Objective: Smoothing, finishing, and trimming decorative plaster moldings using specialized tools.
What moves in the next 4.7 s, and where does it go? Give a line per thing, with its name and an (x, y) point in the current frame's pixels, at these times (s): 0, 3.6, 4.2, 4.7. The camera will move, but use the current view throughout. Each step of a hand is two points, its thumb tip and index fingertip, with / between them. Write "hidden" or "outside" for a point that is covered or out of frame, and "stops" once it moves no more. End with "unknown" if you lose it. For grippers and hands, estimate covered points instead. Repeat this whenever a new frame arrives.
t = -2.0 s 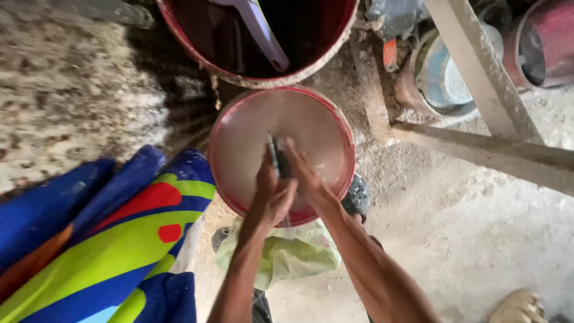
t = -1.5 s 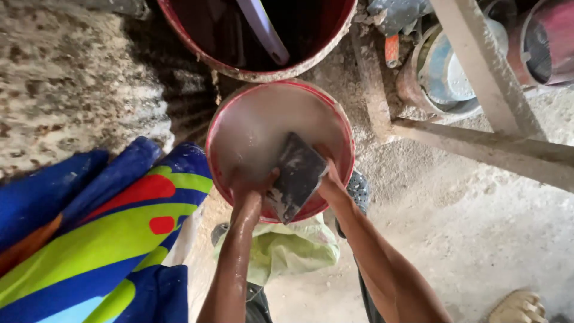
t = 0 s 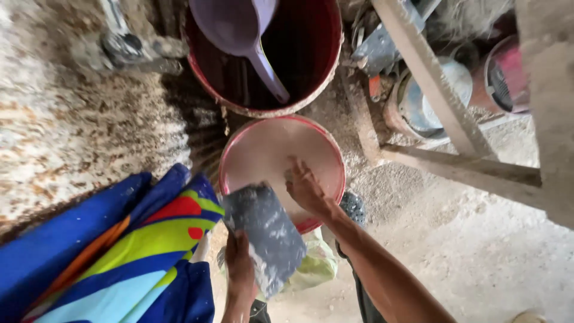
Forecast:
dark rectangular scraper plate: (265, 235) hidden (509, 304) (534, 301)
right hand: (297, 149)/(303, 132) outside outside outside

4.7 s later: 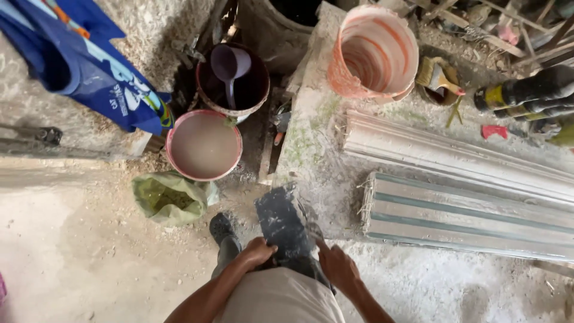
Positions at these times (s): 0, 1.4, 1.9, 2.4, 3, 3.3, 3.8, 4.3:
dark rectangular scraper plate: (283, 224) (285, 213) (285, 214) (281, 212) (279, 215) (281, 213) (282, 212) (279, 218)
red-handled putty knife: (316, 235) (297, 189) (294, 189) (285, 217) (291, 199) (296, 193) (305, 209) (289, 187)
left hand: (275, 245)/(266, 244) (281, 239)/(281, 236) (280, 238)/(280, 238) (277, 238)/(277, 234) (277, 232)/(277, 230) (277, 236)/(277, 232) (277, 237)/(274, 235) (278, 234)/(277, 245)
right hand: (318, 248)/(315, 236) (302, 203)/(301, 193) (298, 201)/(297, 189) (285, 227)/(283, 212) (297, 214)/(293, 203) (301, 214)/(298, 201) (309, 222)/(305, 209) (296, 206)/(294, 196)

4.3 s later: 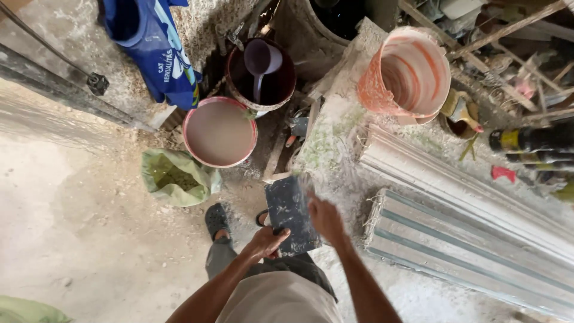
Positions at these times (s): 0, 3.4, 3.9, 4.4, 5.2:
dark rectangular scraper plate: (291, 215) (217, 118) (214, 122) (210, 125) (249, 95)
red-handled putty knife: (308, 187) hidden hidden hidden (432, 130)
left hand: (288, 231)/(284, 242) (209, 139)/(208, 124) (212, 146)/(213, 142) (197, 117)/(189, 129) (188, 145)/(186, 148)

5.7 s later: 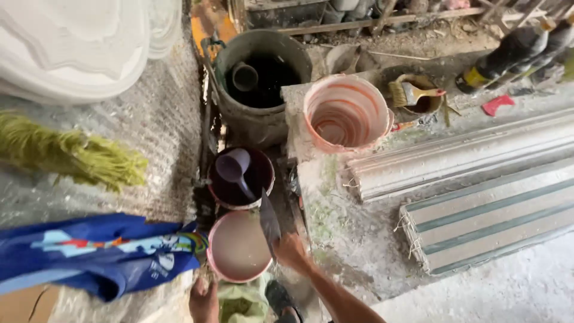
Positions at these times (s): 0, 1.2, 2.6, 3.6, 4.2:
dark rectangular scraper plate: (270, 224) (377, 253) stops
blue shirt with colorful print: (103, 253) hidden (215, 225) (186, 235) (170, 242)
right hand: (273, 235)/(282, 241) (329, 277)/(328, 272) (220, 237)/(229, 202) (230, 286)/(216, 242) outside/(219, 246)

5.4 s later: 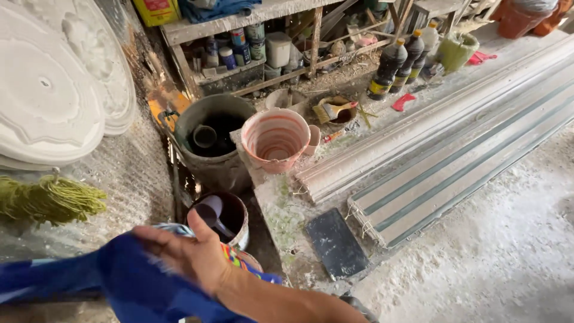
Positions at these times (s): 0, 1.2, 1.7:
blue shirt with colorful print: (148, 278) (134, 291) (128, 298)
left hand: (202, 258)/(213, 241) (158, 295)/(160, 289) outside
right hand: (191, 210)/(133, 231) (157, 281)/(180, 269) (222, 289)/(230, 268)

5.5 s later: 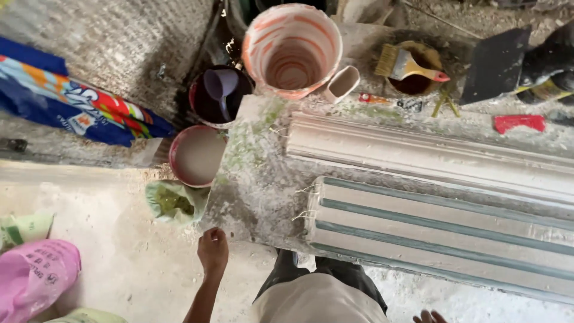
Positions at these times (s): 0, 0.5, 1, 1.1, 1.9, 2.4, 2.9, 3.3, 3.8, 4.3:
yellow-handled putty knife: (561, 121) (561, 121) (561, 121) (561, 121) (561, 121) (552, 169) (428, 185) (311, 202) (250, 241) (248, 267)
left hand: (221, 232)/(218, 231) (259, 153)/(252, 148) (338, 161)/(331, 151) (351, 169)/(344, 157) unknown

